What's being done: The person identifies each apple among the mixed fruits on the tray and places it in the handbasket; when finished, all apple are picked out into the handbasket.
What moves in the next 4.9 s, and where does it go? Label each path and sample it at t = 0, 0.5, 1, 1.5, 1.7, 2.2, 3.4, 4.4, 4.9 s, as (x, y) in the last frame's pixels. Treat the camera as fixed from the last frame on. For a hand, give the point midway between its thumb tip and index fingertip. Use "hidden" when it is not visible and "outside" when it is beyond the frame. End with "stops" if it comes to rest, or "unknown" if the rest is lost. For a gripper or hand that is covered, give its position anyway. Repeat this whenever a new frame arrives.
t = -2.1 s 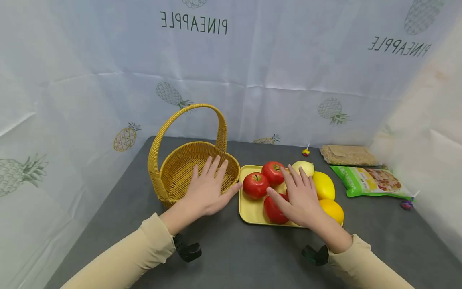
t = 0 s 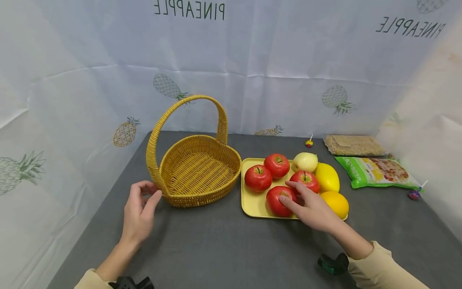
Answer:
red apple: (280, 201) (280, 201) (280, 201) (280, 201) (280, 201) (277, 201) (276, 200) (266, 181) (261, 175)
left hand: (152, 190) (156, 179) (159, 182) (160, 185) (163, 185) (159, 187) (164, 187) stops
right hand: (284, 192) (284, 193) (282, 198) (279, 200) (278, 200) (278, 199) (276, 196) (269, 175) (263, 167)

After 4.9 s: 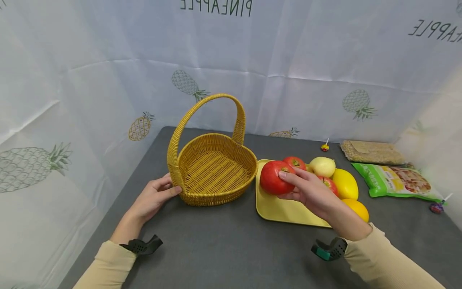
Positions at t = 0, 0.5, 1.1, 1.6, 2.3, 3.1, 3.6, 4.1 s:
red apple: (277, 177) (269, 172) (259, 164) (246, 159) (240, 152) (231, 146) (226, 148) (221, 150)
right hand: (282, 171) (269, 168) (258, 159) (246, 154) (239, 150) (231, 141) (227, 144) (222, 145)

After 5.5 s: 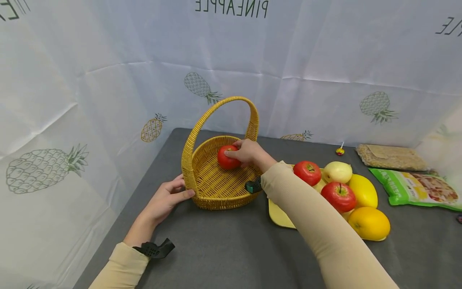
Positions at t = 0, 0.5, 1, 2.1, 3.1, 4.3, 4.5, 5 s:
right hand: (228, 149) (230, 148) (251, 146) (282, 161) (295, 172) (290, 180) stops

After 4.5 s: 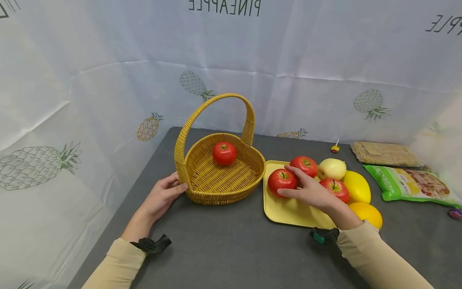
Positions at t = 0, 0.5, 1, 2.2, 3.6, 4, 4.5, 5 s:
red apple: (282, 183) (282, 184) (282, 184) (279, 192) (279, 181) (275, 176) (269, 174) (261, 170)
right hand: (284, 179) (284, 180) (284, 180) (282, 185) (285, 174) (280, 170) (274, 168) (264, 164)

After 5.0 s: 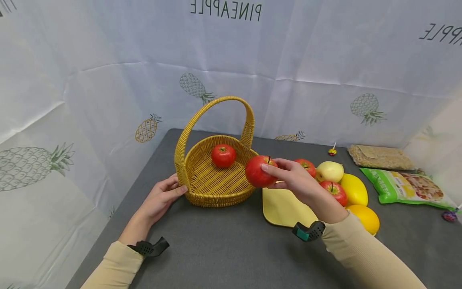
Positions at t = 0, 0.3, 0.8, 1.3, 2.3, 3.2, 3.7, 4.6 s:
red apple: (261, 172) (259, 170) (252, 167) (247, 165) (233, 167) (225, 166) (222, 165) (215, 161)
right hand: (264, 166) (262, 164) (255, 161) (248, 160) (233, 161) (225, 160) (221, 159) (213, 156)

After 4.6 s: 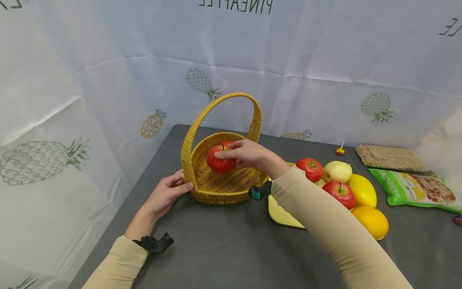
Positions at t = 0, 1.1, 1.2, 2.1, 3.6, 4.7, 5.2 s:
red apple: (222, 159) (213, 159) (212, 159) (207, 163) stops
right hand: (220, 154) (212, 152) (212, 152) (204, 158) (211, 157) (239, 166) (260, 172)

